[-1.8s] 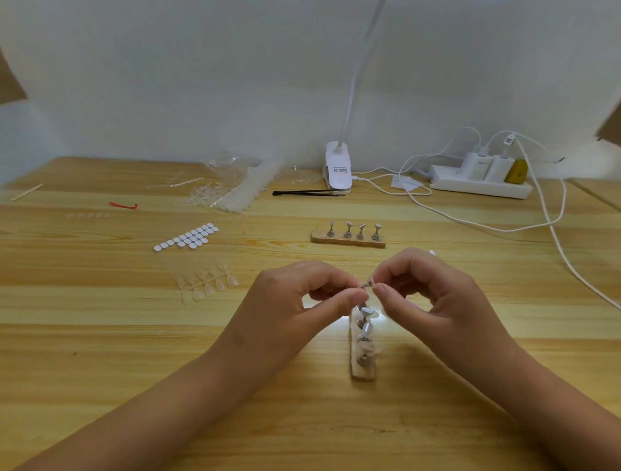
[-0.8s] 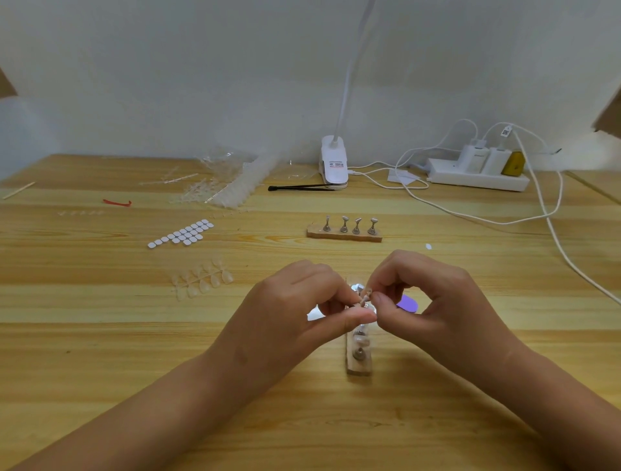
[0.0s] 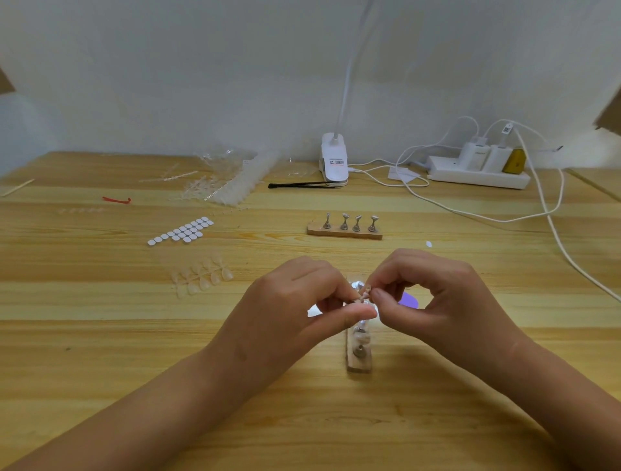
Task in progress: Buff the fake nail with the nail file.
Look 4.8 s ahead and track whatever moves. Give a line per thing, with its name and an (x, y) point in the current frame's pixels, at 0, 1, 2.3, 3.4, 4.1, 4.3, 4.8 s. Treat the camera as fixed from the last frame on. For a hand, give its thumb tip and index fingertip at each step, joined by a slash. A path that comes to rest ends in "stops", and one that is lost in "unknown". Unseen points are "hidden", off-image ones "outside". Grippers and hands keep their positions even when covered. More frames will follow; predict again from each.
left hand: (371, 303)/(350, 302) (372, 306)/(351, 307) (370, 305)/(347, 308) (373, 310)/(348, 312) (370, 301)/(353, 306) (371, 302)/(353, 307) (377, 307)/(362, 325)
right hand: (372, 297)/(369, 302) (374, 296)/(360, 304) (376, 294)/(367, 300) (373, 300)/(370, 307) (371, 288)/(370, 299) (376, 293)/(371, 299) (379, 308)/(376, 313)

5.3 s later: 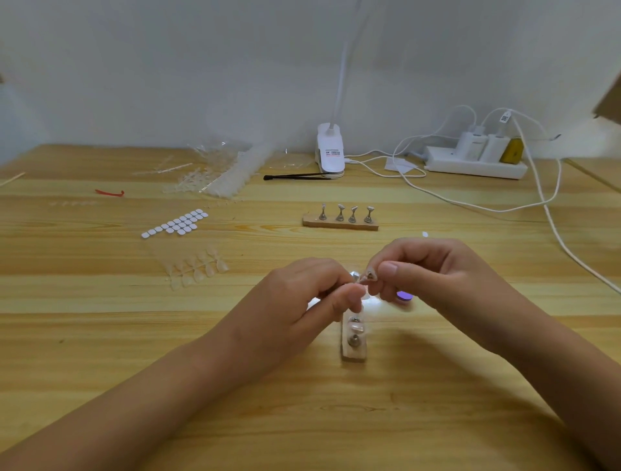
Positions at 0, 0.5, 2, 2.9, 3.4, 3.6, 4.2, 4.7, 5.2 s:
small metal nail stand: (364, 278) (359, 276) (360, 288) (355, 274) (344, 262) (342, 261) (302, 228) (314, 240) (332, 254)
left hand: (365, 283)/(367, 307) (363, 280)/(358, 304) (372, 293)/(359, 316) (356, 278)/(368, 259) (344, 271)/(347, 266) (340, 271)/(345, 265) (302, 235)/(304, 228) (316, 247)/(316, 239) (329, 263)/(337, 255)
right hand: (373, 272)/(368, 286) (376, 269)/(364, 275) (366, 284)/(366, 285) (404, 239)/(402, 238) (389, 258)/(379, 253) (394, 251)/(384, 252) (365, 307)/(369, 296) (463, 193)/(445, 194) (404, 259)/(383, 248)

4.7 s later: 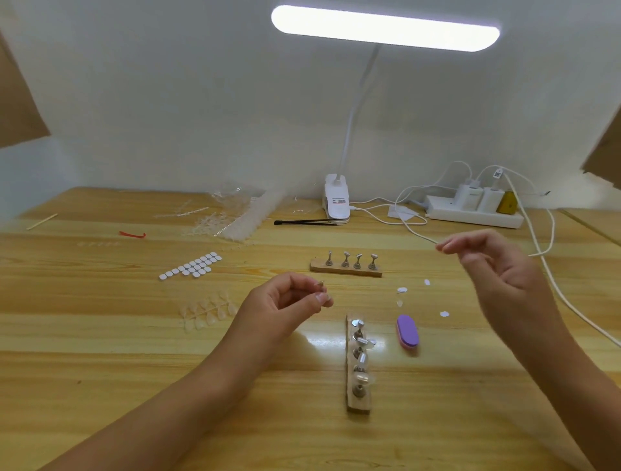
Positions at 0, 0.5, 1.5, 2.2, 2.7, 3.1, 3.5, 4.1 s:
small metal nail stand: (321, 288) (339, 303) (347, 300) (349, 298) (354, 311) (355, 318) (358, 324) (358, 328)
small clear fake nail: (400, 304) (392, 305) (374, 307) (375, 303) (371, 308) (362, 312) (360, 318) (359, 321)
left hand: (323, 296)/(323, 287) (335, 311)/(343, 304) (349, 311)/(359, 308) (354, 311)/(357, 307) (353, 319)/(356, 314) (353, 325)/(361, 318) (355, 328)/(363, 322) (352, 330)/(359, 326)
right hand: (459, 249)/(442, 251) (407, 307)/(386, 295) (379, 312)/(377, 303) (382, 310)/(378, 298) (378, 318)/(375, 307) (372, 320)/(368, 311) (369, 323)/(363, 316) (365, 323)/(362, 319)

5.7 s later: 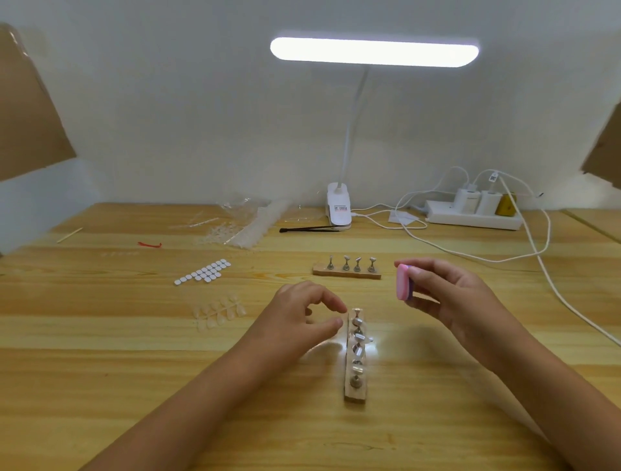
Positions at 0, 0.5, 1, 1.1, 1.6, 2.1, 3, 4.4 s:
pink and purple nail buffer: (404, 283) (403, 278) (401, 282) (398, 283) (395, 284) (377, 292) (363, 301) (372, 294)
metal nail stand with large fake nail: (356, 378) hidden hidden hidden hidden (350, 295) (353, 301) (359, 306)
left hand: (342, 318)/(347, 310) (354, 352)/(359, 359) unknown
right hand: (409, 273)/(395, 264) (407, 280)/(386, 274) (396, 284)/(379, 282) (399, 287)/(376, 284) (400, 283)/(378, 278) (383, 295)/(374, 289) (371, 304)/(362, 296) (377, 293)/(366, 284)

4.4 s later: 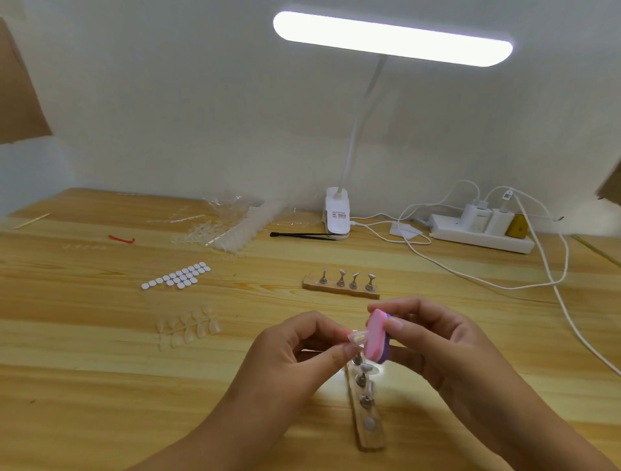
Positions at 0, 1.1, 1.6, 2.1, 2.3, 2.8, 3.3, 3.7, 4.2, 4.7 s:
pink and purple nail buffer: (376, 336) (371, 338) (362, 361) (363, 352) (373, 335) (368, 338) (365, 346) (363, 352) (368, 341) (371, 334)
left hand: (362, 351)/(362, 342) (353, 340)/(365, 332) (352, 346)/(362, 331) (352, 343)/(358, 335) (353, 344)/(355, 338) (353, 345)/(356, 337) (355, 345)/(358, 338) (355, 345)/(361, 340) (355, 345)/(365, 332) (352, 340)/(356, 331)
right hand: (380, 327)/(366, 312) (379, 333)/(371, 322) (374, 357)/(365, 336) (369, 347)/(372, 332) (381, 336)/(383, 323) (373, 334)/(378, 324) (381, 343)/(374, 327) (374, 346)/(371, 331) (378, 338)/(372, 324) (378, 334)/(382, 324)

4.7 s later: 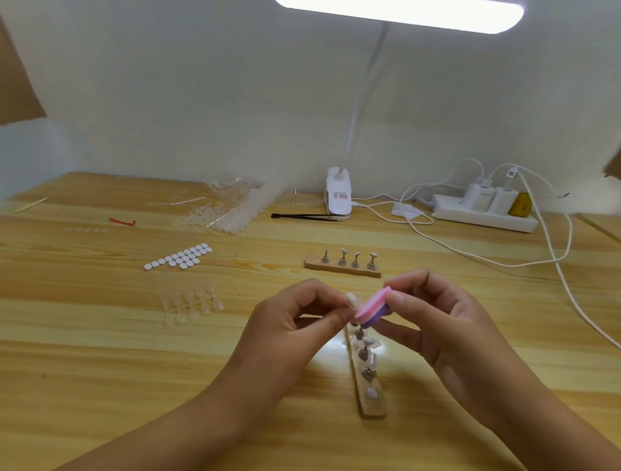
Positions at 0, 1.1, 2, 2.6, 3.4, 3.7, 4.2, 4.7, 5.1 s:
pink and purple nail buffer: (374, 307) (382, 300) (378, 308) (374, 317) (396, 288) (394, 291) (390, 294) (387, 296) (383, 300)
metal nail stand with large fake nail: (352, 303) (355, 304) (355, 305) (356, 308) (337, 289) (384, 385) (365, 385) (381, 391) (381, 391)
left hand: (354, 313)/(358, 304) (356, 314)/(357, 310) (357, 318)/(361, 314) (360, 319)/(363, 318) (350, 305)/(352, 294) (385, 389)/(373, 383) (357, 381)/(360, 382) (369, 370)/(361, 364) (386, 378)/(377, 366)
right hand: (380, 306)/(384, 297) (396, 296)/(392, 288) (381, 301)/(386, 294) (374, 311)/(379, 300) (412, 281)/(404, 274) (409, 283)/(401, 277) (405, 285)/(396, 277) (403, 287)/(393, 280) (396, 290)/(386, 283)

